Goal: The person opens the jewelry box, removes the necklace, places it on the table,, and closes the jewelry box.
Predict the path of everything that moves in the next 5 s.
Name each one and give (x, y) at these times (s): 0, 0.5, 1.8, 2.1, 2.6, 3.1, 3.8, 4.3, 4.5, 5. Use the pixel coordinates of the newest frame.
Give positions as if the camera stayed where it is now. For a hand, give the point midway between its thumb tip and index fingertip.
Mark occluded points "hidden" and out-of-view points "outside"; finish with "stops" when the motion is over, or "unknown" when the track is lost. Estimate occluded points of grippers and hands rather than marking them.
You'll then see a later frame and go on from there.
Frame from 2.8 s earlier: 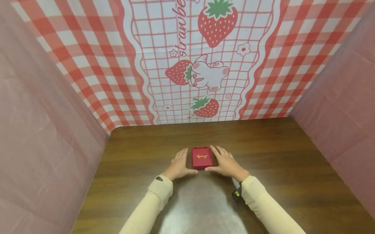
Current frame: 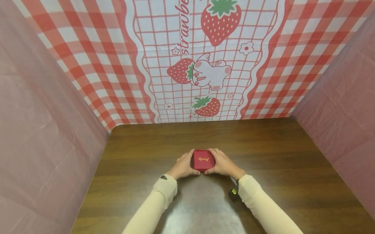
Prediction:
red jewelry box lid with gold lettering: (204, 159) (205, 163) (205, 166) stops
red jewelry box base with black lining: (203, 170) (203, 173) (204, 178) stops
left hand: (201, 160) (201, 163) (202, 167) (202, 166) (203, 167) (206, 169) stops
right hand: (209, 160) (210, 163) (211, 168) stops

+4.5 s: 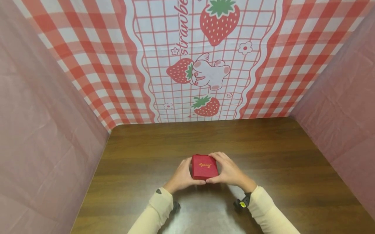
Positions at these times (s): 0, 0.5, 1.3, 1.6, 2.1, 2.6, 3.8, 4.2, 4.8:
red jewelry box lid with gold lettering: (204, 165) (205, 165) (209, 161) (209, 160) (210, 159) (211, 158) (224, 153) (229, 154) (235, 156)
red jewelry box base with black lining: (203, 178) (203, 178) (201, 172) (201, 172) (201, 171) (201, 170) stops
right hand: (210, 167) (211, 168) (215, 163) (215, 163) (216, 162) (217, 160) (229, 155) (235, 156) (240, 158)

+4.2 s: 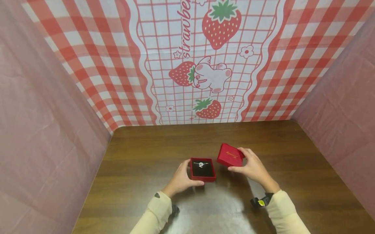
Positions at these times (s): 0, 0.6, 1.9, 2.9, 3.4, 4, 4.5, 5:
red jewelry box lid with gold lettering: (230, 156) (236, 159) (241, 166) (241, 165) (240, 165) (238, 164) (242, 165) (242, 165)
right hand: (236, 158) (242, 160) (245, 167) (245, 164) (244, 162) (239, 158) (233, 157) (224, 156)

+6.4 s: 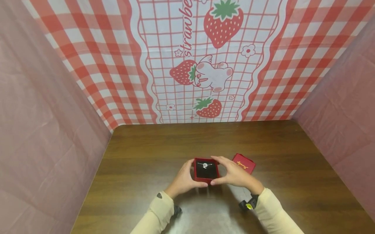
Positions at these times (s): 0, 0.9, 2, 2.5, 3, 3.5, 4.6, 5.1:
red jewelry box base with black lining: (206, 170) (208, 171) (208, 172) (206, 173) (206, 175) (206, 176) stops
silver pendant necklace: (205, 165) (207, 166) (207, 167) (206, 168) (205, 170) (205, 172) stops
left hand: (206, 170) (206, 169) (205, 169) (205, 171) (205, 174) (204, 175) stops
right hand: (214, 169) (214, 170) (214, 171) (213, 172) (213, 174) (213, 175) stops

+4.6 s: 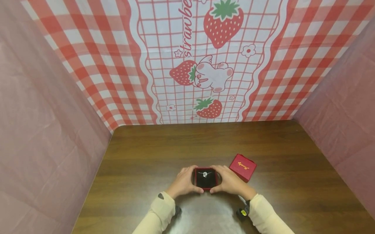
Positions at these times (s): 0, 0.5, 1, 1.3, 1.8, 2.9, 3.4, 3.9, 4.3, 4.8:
right hand: (213, 179) (213, 178) (213, 179) (213, 178) (212, 174) (208, 171) (206, 173) (207, 174) (208, 175) (210, 176)

